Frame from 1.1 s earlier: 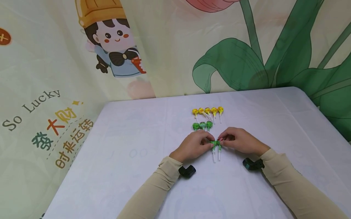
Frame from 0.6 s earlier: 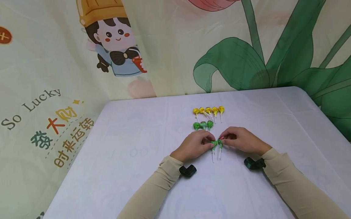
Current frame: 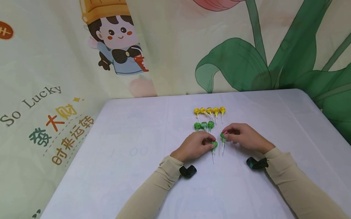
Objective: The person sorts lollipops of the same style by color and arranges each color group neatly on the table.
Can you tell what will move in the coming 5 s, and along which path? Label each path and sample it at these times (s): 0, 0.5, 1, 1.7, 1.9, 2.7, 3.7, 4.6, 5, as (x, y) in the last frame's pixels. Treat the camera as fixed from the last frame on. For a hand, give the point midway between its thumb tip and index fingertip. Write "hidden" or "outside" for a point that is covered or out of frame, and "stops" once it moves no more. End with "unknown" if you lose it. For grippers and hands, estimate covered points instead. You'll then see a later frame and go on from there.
green lollipop: (223, 137) (222, 130) (218, 128) stops
right hand: (213, 134) (212, 127) (208, 124) stops

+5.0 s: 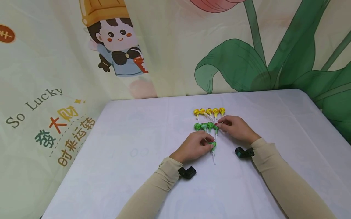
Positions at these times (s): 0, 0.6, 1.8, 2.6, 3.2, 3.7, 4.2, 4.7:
green lollipop: (213, 146) (212, 145) (210, 139) (216, 129) (219, 124) (223, 122) stops
left hand: (204, 143) (203, 142) (202, 136) (206, 127) (210, 121) (213, 119) (217, 119) (217, 120)
right hand: (209, 124) (211, 124) (220, 128) (220, 130) (224, 130) stops

